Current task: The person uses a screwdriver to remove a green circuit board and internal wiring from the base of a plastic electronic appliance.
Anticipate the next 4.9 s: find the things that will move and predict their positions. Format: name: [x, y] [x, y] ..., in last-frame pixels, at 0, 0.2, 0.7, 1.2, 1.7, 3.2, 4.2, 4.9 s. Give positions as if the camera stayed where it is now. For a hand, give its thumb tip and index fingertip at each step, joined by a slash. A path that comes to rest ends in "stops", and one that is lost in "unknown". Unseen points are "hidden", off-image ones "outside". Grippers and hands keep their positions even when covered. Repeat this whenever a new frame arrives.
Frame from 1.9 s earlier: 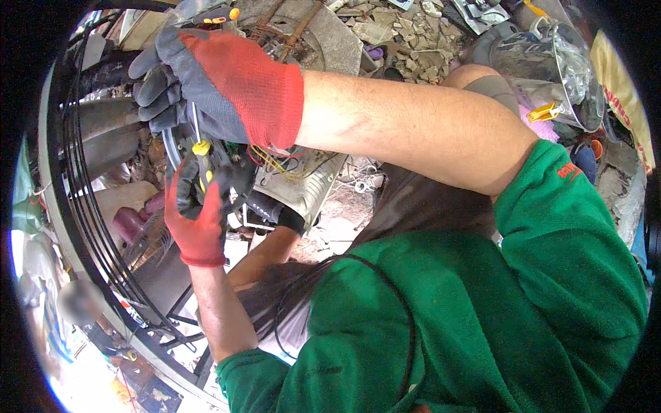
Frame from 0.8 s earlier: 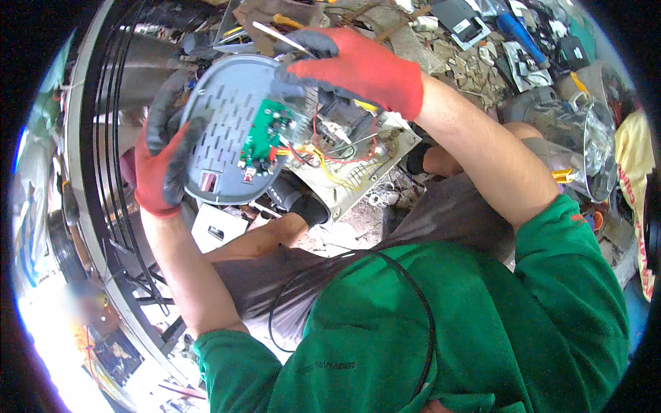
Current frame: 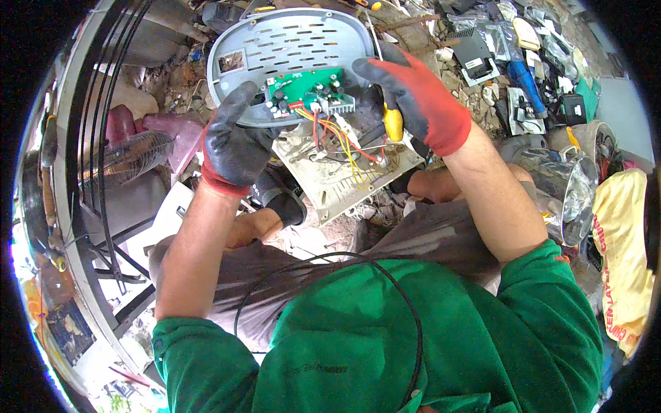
grey oval plastic base with green circuit board: [291, 66] [272, 67] [276, 70] [271, 67] [272, 67] [269, 68] [270, 62] [271, 61]
yellow and black screwdriver: [387, 93] [390, 82] [349, 72] [328, 108] [335, 119] [352, 122] [350, 127] [345, 122]
left hand: [240, 87]/[260, 66] [228, 79]/[243, 58] [238, 76]/[251, 64] [228, 76]/[238, 63] [224, 78]/[238, 66] [234, 90]/[236, 68] [233, 78]/[236, 63] [230, 88]/[234, 65]
right hand: [363, 66]/[352, 67] [378, 79]/[362, 68] [360, 87]/[342, 71] [368, 130]/[352, 112] [354, 132]/[340, 112] [378, 146]/[363, 123] [402, 160]/[371, 143] [403, 170]/[373, 154]

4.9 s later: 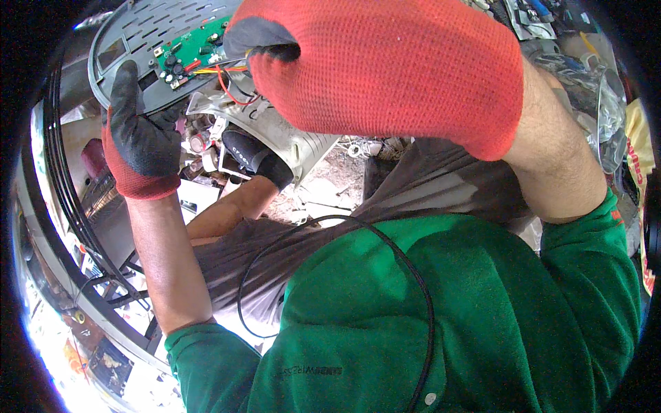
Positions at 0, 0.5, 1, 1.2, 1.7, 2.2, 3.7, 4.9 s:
grey oval plastic base with green circuit board: [174, 37] [174, 34] [170, 38] [172, 36] [174, 33] [169, 37] [147, 60] [134, 61]
yellow and black screwdriver: [238, 63] [237, 57] [234, 61] [236, 60] [248, 47] [255, 40] outside [201, 45]
left hand: [140, 89]/[139, 64] [144, 82]/[141, 61] [125, 82]/[139, 62] [140, 79]/[137, 61] [168, 90]/[139, 60] [145, 75]/[135, 61] [178, 105]/[155, 82] [163, 104]/[154, 82]
right hand: [359, 94]/[298, 86] [350, 91]/[314, 81] [348, 94]/[331, 83] [360, 95]/[349, 84] [346, 62]/[366, 62] [315, 18]/[352, 26] outside/[212, 17] [265, 32]/[209, 21]

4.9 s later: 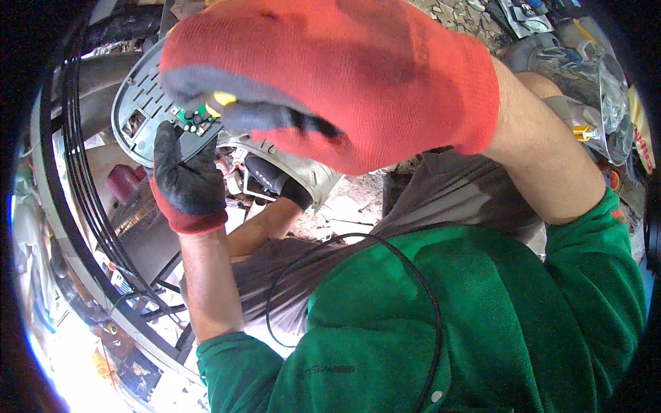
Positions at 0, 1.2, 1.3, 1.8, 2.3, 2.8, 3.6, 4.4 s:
grey oval plastic base with green circuit board: [155, 101] [183, 89] [182, 90] [176, 93] [180, 89] [177, 97] [182, 86] [183, 90]
yellow and black screwdriver: [218, 103] [222, 82] [222, 83] [221, 76] [218, 79] [217, 69] [231, 77] [235, 71]
left hand: [188, 140]/[177, 120] [202, 135]/[178, 118] [200, 136]/[177, 119] [194, 139]/[181, 117] [199, 135]/[178, 120] [194, 135]/[175, 119] [203, 138]/[174, 120] [192, 132]/[186, 114]
right hand: [271, 84]/[222, 85] [294, 24]/[232, 47] [296, 22]/[231, 57] [267, 58]/[196, 61] [264, 65]/[208, 32] [261, 80]/[209, 17] [270, 78]/[152, 44] [263, 76]/[159, 47]

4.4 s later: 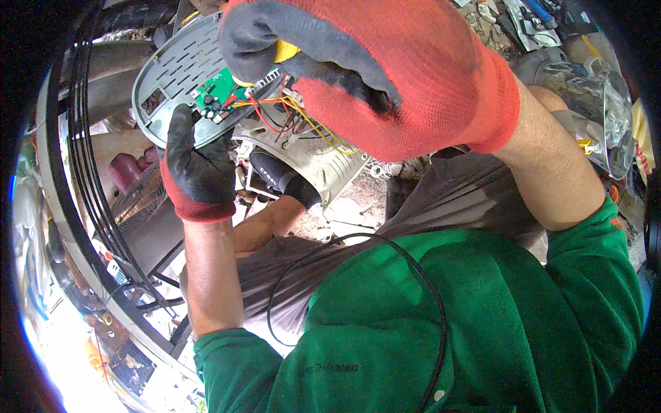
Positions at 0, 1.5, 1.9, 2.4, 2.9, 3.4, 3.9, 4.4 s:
yellow and black screwdriver: [277, 58] [275, 71] [256, 77] [239, 59] [232, 61] [225, 59] [231, 50] [261, 51]
left hand: [204, 121]/[199, 103] [204, 115]/[201, 98] [206, 115]/[201, 101] [186, 119]/[199, 103] [199, 116]/[197, 103] [215, 118]/[202, 106] [189, 117]/[197, 101] [199, 121]/[200, 105]
right hand: [299, 68]/[204, 19] [292, 83]/[192, 22] [289, 84]/[189, 23] [276, 82]/[177, 19] [258, 80]/[169, 25] [282, 77]/[194, 1] [282, 75]/outside [295, 85]/outside

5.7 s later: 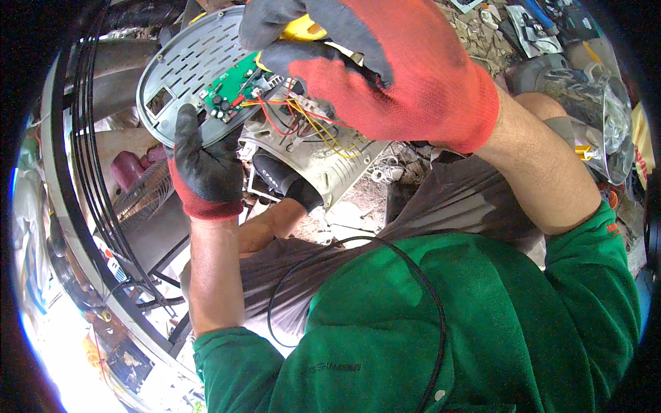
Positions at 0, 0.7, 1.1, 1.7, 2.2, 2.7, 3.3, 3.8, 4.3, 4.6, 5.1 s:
grey oval plastic base with green circuit board: [207, 74] [205, 77] [189, 80] [177, 87] [179, 89] [176, 87] [187, 84] [178, 83] [174, 85] [180, 85] [174, 89]
yellow and black screwdriver: [291, 35] [283, 38] [274, 68] [275, 81] [279, 79] [284, 87] [298, 86] [293, 76] [287, 81] [297, 83] [293, 80]
left hand: [182, 119]/[198, 100] [181, 119]/[193, 97] [168, 118]/[171, 98] [173, 129]/[155, 114] [178, 132]/[148, 120] [170, 132]/[153, 117] [172, 131]/[171, 112] [173, 132]/[156, 113] [168, 136]/[155, 122] [172, 137]/[155, 120] [169, 140]/[154, 116]
right hand: [301, 61]/outside [290, 60]/[266, 1] [317, 75]/[326, 45] [300, 79]/[309, 99] [302, 90]/[285, 54] [314, 95]/[299, 63] [310, 88]/[316, 87] [314, 72]/[339, 69] [303, 95]/[309, 68] [316, 79]/[337, 69] [315, 77]/[346, 72]

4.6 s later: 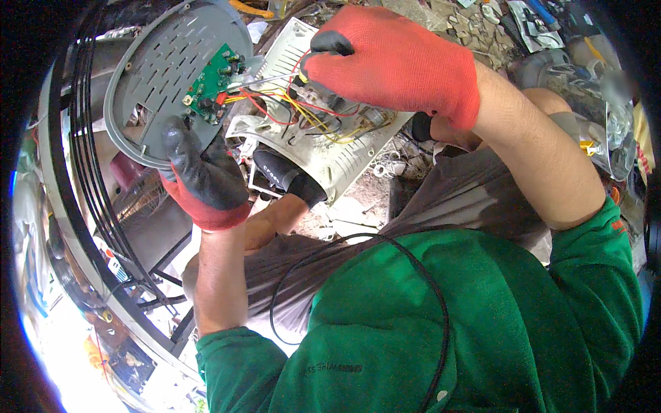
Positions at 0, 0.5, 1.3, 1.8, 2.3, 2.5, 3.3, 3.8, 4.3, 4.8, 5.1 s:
yellow and black screwdriver: [302, 74] [298, 71] [297, 65] [294, 59] [290, 67] [301, 65] [299, 69] [302, 71] [300, 64] [290, 68] [300, 61]
left hand: [172, 131]/[155, 115] [168, 134]/[154, 110] [171, 129]/[152, 113] [176, 126]/[155, 106] [174, 127]/[158, 108] [175, 128]/[158, 110] [173, 125]/[161, 107] [176, 122]/[161, 107] [172, 124]/[158, 105] stops
right hand: [322, 70]/[342, 60] [321, 67]/[352, 63] [321, 75]/[332, 52] [317, 55]/[342, 49] [318, 54]/[344, 51] [318, 59]/[342, 46] [332, 74]/[345, 57] [324, 75]/[329, 58] [320, 56]/[332, 45] [324, 70]/[342, 60] [323, 64]/[337, 50]

